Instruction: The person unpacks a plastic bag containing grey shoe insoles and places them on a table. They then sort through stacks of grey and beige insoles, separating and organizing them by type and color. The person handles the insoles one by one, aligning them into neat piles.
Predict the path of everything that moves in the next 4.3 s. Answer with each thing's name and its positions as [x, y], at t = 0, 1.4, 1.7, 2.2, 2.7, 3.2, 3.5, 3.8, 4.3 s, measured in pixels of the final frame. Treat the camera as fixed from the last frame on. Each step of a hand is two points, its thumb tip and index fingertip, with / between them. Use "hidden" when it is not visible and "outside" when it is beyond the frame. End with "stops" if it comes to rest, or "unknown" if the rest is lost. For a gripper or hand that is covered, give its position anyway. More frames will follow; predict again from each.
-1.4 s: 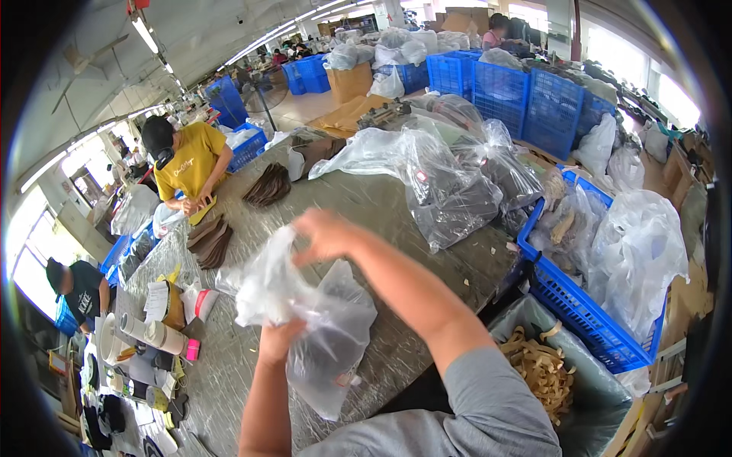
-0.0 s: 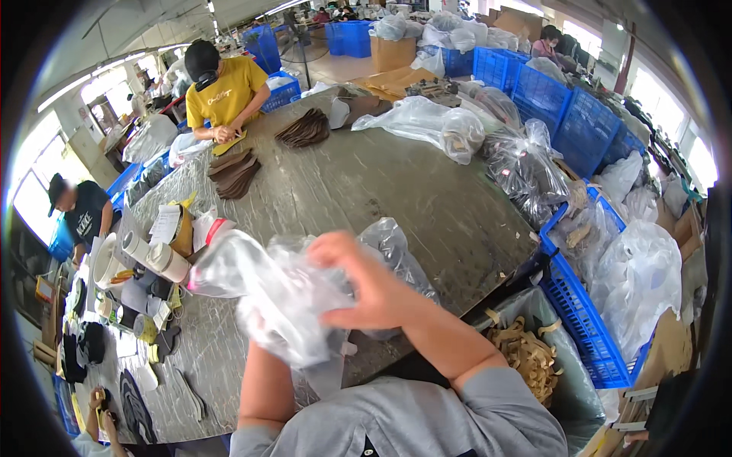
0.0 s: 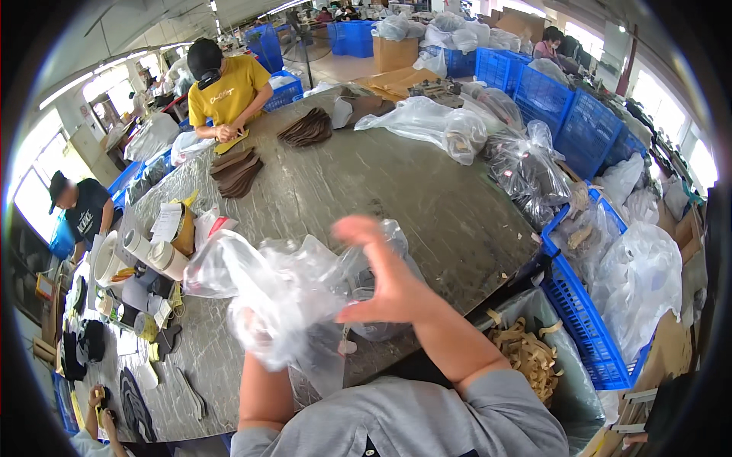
clear bag of dark shoe pieces: [300, 322] [309, 339] [319, 328] [196, 269] [297, 339] [303, 363] [304, 362] [303, 378] [322, 362]
clear bag of dark shoe pieces: [375, 274] [378, 321] [375, 309] [252, 171] [349, 289] [342, 321] [348, 333] [347, 333] [303, 289]
left hand: [272, 277]/[279, 251] [258, 305]/[260, 288] [253, 291]/[251, 293] [264, 268]/[254, 246] [262, 260]/[260, 258] [298, 299]/[294, 287] [298, 300]/[295, 287] [309, 331]/[300, 312] [327, 305]/[319, 298]
right hand: [330, 316]/[326, 248] [306, 297]/[299, 285] [303, 275]/[298, 263] [265, 227]/[263, 226] [289, 235]/[289, 226] [306, 322]/[309, 314] [312, 275]/[313, 294] [322, 313]/[317, 301] [329, 307]/[321, 287]

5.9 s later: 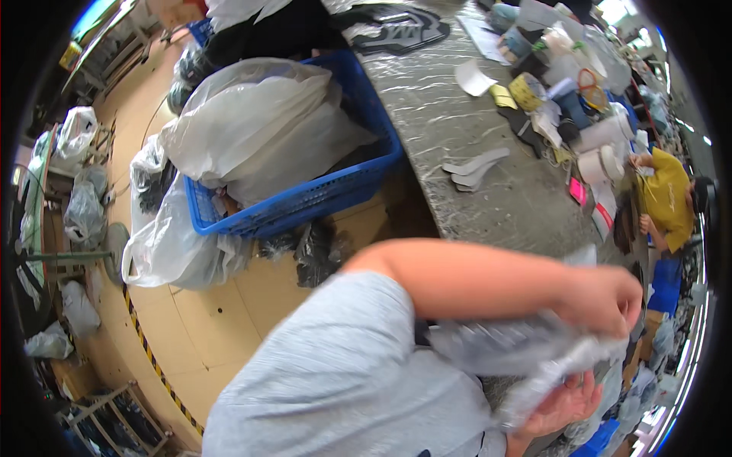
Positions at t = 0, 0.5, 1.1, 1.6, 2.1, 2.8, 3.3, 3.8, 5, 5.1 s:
clear bag of dark shoe pieces: [503, 345] [306, 273] hidden hidden hidden hidden hidden hidden hidden hidden
clear plastic bag with red label: outside outside outside outside outside outside outside [585, 405] [529, 364] [527, 366]
clear bag of grey insoles: hidden hidden hidden hidden outside outside outside [549, 443] [537, 414] [535, 415]
left hand: [614, 343]/[615, 335] [286, 261]/[290, 256] [350, 237]/[344, 236] [500, 363]/[508, 362] [495, 361]/[505, 361] [496, 365]/[506, 364] [499, 371]/[506, 366] [540, 358]/[543, 358] [556, 376]/[565, 378] [553, 376]/[562, 378]
right hand: [559, 399]/[582, 385] [506, 384]/[512, 385] [523, 416]/[527, 415] outside outside outside outside [571, 436]/[567, 446] [549, 379]/[558, 381] [545, 381]/[556, 382]

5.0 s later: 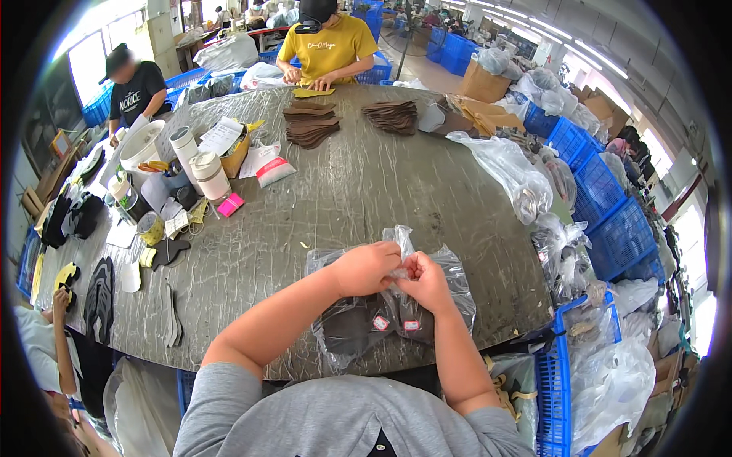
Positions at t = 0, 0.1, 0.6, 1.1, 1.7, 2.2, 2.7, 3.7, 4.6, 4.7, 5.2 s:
left hand: [388, 278]/[396, 265] [389, 281]/[396, 269] [391, 269]/[389, 263] [389, 280]/[393, 268] [383, 285]/[383, 274] [392, 292]/[390, 273] [393, 297]/[395, 290] [383, 282]/[384, 279] [374, 282]/[380, 274] [373, 282]/[383, 274] [385, 282]/[384, 274]
right hand: [397, 282]/[405, 269] [399, 286]/[405, 272] [397, 275]/[403, 262] [397, 273]/[399, 271] [396, 289]/[403, 282] [426, 282]/[430, 279] [398, 308]/[400, 282] [387, 288]/[396, 282] [388, 283]/[393, 274] [388, 279]/[393, 270] [396, 288]/[393, 277]

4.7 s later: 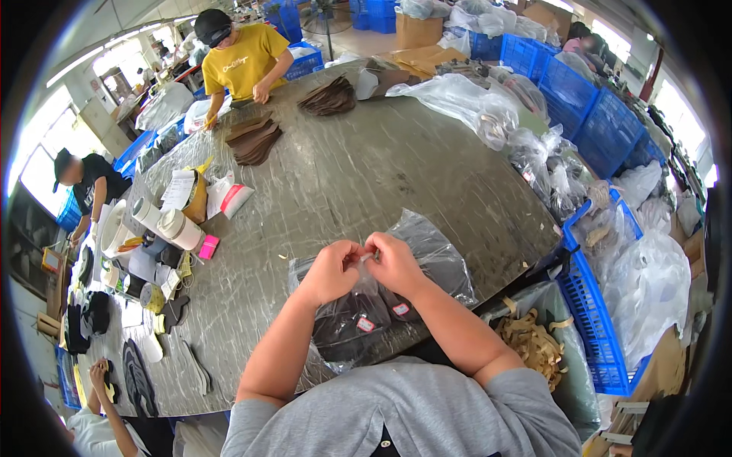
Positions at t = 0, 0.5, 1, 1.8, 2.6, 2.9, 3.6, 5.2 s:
clear plastic bag with red label: [343, 320] [343, 320] [340, 323] [340, 324] [336, 329] [326, 330] [273, 295] [288, 183]
clear bag of grey insoles: [430, 263] [430, 265] [430, 266] [423, 268] [424, 261] [420, 259] [481, 204] hidden
banded bundle of grey insoles: hidden hidden hidden hidden hidden hidden [276, 295] [286, 201]
pile of dark grey insoles: hidden hidden hidden hidden hidden hidden [294, 310] [312, 217]
left hand: [352, 268]/[359, 256] [365, 263]/[361, 255] [360, 263]/[362, 258] [370, 275]/[379, 257] [367, 269]/[356, 260] [326, 292]/[323, 275] [219, 260]/[231, 257] [207, 158]/[207, 174]
right hand: [366, 259]/[368, 249] [378, 265]/[371, 255] [369, 263]/[371, 255] [382, 267]/[377, 255] [372, 278]/[378, 218] [397, 279]/[377, 255] [521, 168]/[506, 162] [364, 105]/[367, 123]

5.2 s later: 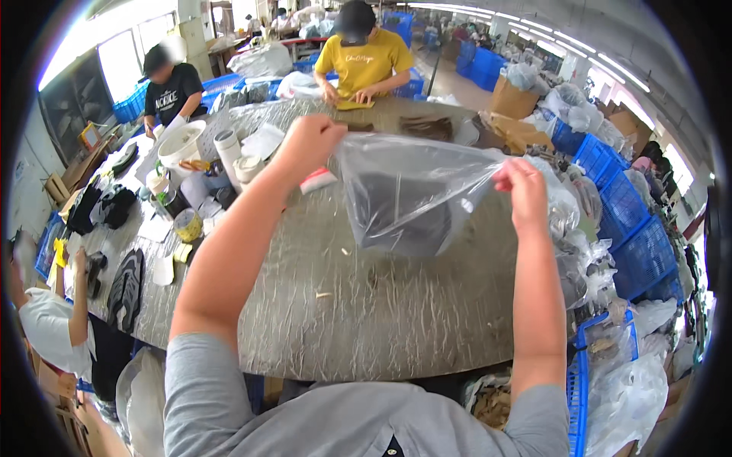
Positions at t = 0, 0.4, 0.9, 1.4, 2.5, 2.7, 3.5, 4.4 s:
clear plastic bag with red label: [406, 192] [460, 125] [429, 138] [454, 177] [468, 236] [494, 279] [579, 312] hidden
banded bundle of grey insoles: [395, 206] [400, 244] stops
pile of dark grey insoles: [409, 231] [414, 272] stops
left hand: [343, 130]/[332, 143] [407, 14]/[402, 31] [392, 203]/[370, 163] [415, 198]/[416, 183] [465, 212]/[477, 213] [471, 280]/[480, 270] [329, 267]/[315, 249] [346, 270]/[340, 253]
right hand: [494, 163]/[489, 178] [540, 90]/[543, 77] [467, 248]/[483, 230] [452, 249]/[477, 217] [479, 264]/[485, 247] [514, 293]/[502, 267] [563, 310]/[567, 316] [556, 224]/[558, 216]

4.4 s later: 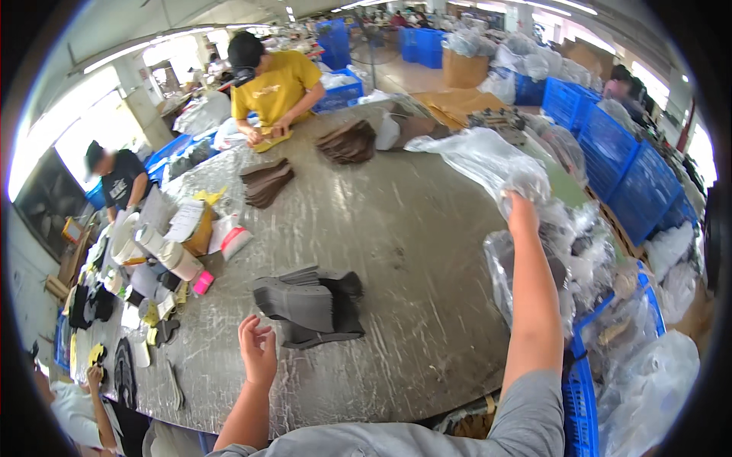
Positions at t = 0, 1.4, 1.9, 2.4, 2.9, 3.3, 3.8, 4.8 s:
large white plastic bag: [498, 163] [283, 181] [215, 146] [325, 224] [607, 324] [599, 316] [612, 312] hidden
banded bundle of grey insoles: [295, 303] [295, 303] [295, 303] [295, 303] [295, 303] [295, 303] [299, 305] [278, 375]
bundle of beige insoles: hidden [309, 231] [278, 246] [287, 241] [294, 237] stops
left hand: [267, 336]/[255, 321] [185, 173]/[191, 180] [90, 82]/[115, 74] [294, 210]/[256, 158] [402, 414]/[418, 395] [341, 396]/[346, 378] [273, 309]/[262, 274] [277, 409]/[272, 405]
right hand: [511, 204]/[513, 192] [400, 118]/[398, 128] [232, 8]/outside [344, 296]/[330, 204] [618, 351]/[619, 346] [590, 305]/[600, 293] [600, 332]/[603, 326] [301, 404]/[293, 361]

